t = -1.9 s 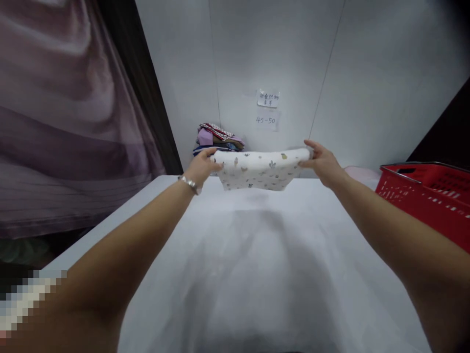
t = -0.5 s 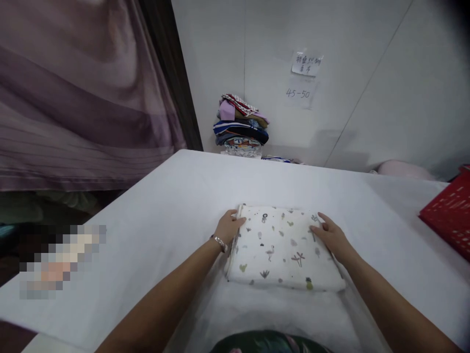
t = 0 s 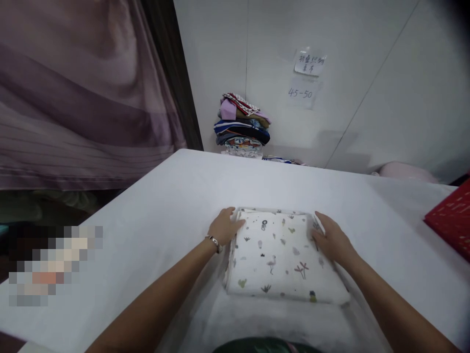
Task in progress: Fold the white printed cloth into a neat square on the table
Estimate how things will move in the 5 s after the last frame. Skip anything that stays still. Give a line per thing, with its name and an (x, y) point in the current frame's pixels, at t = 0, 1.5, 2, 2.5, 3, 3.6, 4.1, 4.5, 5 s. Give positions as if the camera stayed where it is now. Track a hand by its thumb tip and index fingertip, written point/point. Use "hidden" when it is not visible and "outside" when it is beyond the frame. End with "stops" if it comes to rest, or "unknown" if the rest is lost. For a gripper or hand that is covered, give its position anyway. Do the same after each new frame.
white printed cloth: (282, 255) (281, 254) (278, 247) (277, 246) (301, 244) (300, 248) (304, 255) stops
left hand: (243, 220)/(237, 210) (243, 218)/(246, 212) (247, 206)/(245, 201) (251, 210)/(243, 206) (257, 233)/(254, 224) (265, 236)/(258, 230) (261, 238)/(259, 237) (257, 262)/(249, 247) (263, 262)/(259, 241)
right hand: (313, 230)/(313, 213) (306, 223)/(308, 210) (304, 214)/(309, 203) (324, 257)/(331, 242) (348, 223)/(357, 207) (329, 269)/(349, 254) (334, 290)/(334, 266) (319, 310)/(317, 292) (326, 326)/(326, 297)

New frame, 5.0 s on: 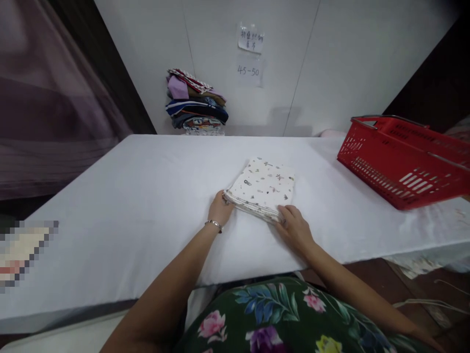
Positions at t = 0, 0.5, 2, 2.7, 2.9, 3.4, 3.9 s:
left hand: (234, 204)/(228, 192) (232, 202)/(228, 193) (229, 198)/(229, 202) (227, 199)/(228, 201) (227, 197)/(229, 200) (226, 197)/(227, 200) (230, 199)/(229, 205)
right hand: (278, 222)/(276, 207) (283, 223)/(278, 210) (238, 195)/(237, 200) (236, 195)/(237, 199) (232, 201)/(234, 202) (236, 195)/(237, 198) (237, 194)/(238, 196)

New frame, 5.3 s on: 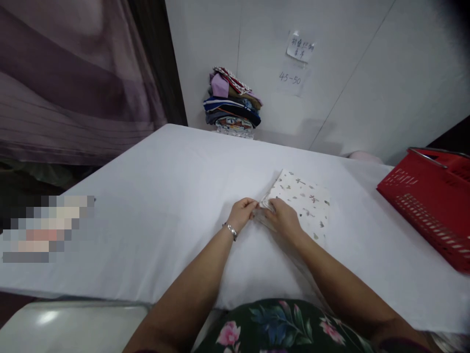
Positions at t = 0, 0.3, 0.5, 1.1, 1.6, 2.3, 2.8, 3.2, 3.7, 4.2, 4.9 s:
left hand: (255, 202)/(256, 206) (255, 207)/(250, 213) (255, 209)/(253, 215) (258, 205)/(256, 202) (260, 216)/(257, 216) (260, 209)/(255, 204) (257, 209)/(255, 202) (262, 215)/(259, 217) (261, 205)/(257, 204) (265, 202)/(259, 203) (280, 191)/(274, 192)
right hand: (267, 209)/(269, 206) (279, 201)/(279, 199) (271, 207)/(271, 207) (270, 207)/(271, 202) (280, 200)/(278, 195) (268, 207)/(268, 205) (276, 204)/(275, 191) (282, 203)/(277, 192) (270, 212)/(267, 204) (279, 235)/(278, 212) (309, 248)/(318, 226)

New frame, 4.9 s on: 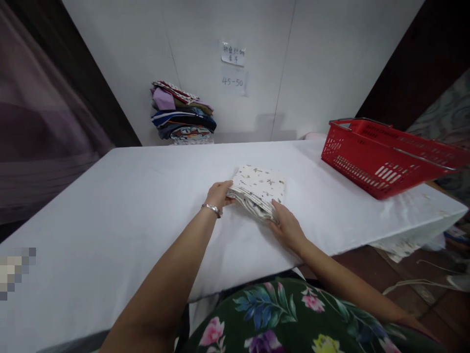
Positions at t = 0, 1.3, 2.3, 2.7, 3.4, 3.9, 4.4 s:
white printed cloth: (258, 190) (264, 200) (260, 203) stops
left hand: (235, 182)/(231, 185) (243, 224)/(234, 218) (239, 229)/(234, 223) (240, 230)/(235, 220) (241, 229)/(238, 217) stops
right hand: (271, 221)/(272, 201) (298, 225)/(291, 213) (247, 202)/(236, 202) (242, 204)/(237, 208) (241, 201)/(241, 207) (244, 202)/(237, 207) (245, 203)/(243, 208)

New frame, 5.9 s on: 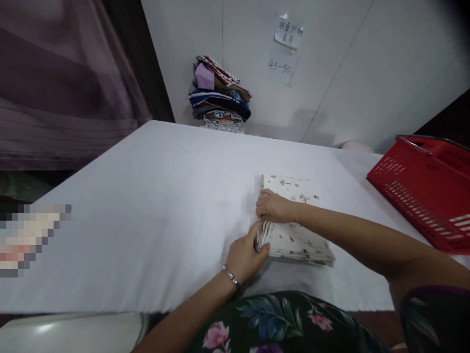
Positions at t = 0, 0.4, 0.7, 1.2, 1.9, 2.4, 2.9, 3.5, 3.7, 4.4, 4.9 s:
left hand: (265, 245)/(262, 226) (266, 246)/(263, 230) (266, 246)/(263, 231) (266, 247)/(266, 231) (266, 247)/(266, 233) stops
right hand: (262, 218)/(263, 221) (271, 199)/(261, 203) (271, 211)/(260, 210) (260, 201)/(262, 201) (268, 193)/(264, 193) (263, 189)/(263, 192) (264, 182)/(264, 171) (271, 180)/(266, 178) (267, 180)/(263, 180) (268, 179)/(267, 177) (272, 177)/(269, 176)

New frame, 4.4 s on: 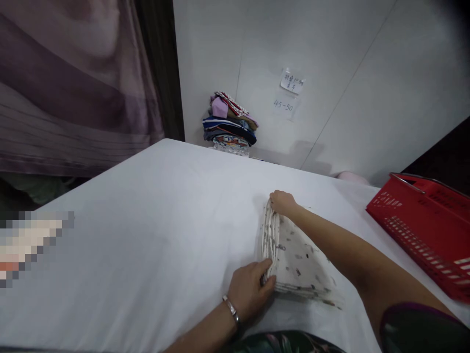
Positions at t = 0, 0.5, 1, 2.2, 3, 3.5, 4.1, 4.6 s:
white printed cloth: (297, 251) (298, 251) (297, 251) (291, 248) (253, 248) (257, 229) (264, 211) (264, 215)
left hand: (273, 279)/(273, 265) (273, 279)/(274, 266) (273, 279)/(273, 265) (257, 259)/(248, 238) (212, 233)/(208, 229) (216, 208)/(209, 197) (225, 228)/(237, 221) (222, 235)/(230, 225)
right hand: (273, 203)/(272, 201) (277, 202)/(274, 200) (271, 200)/(268, 200) (311, 229)/(315, 221) (267, 206)/(266, 198) (279, 190)/(272, 185) (295, 225)/(290, 222) (303, 239)/(295, 235)

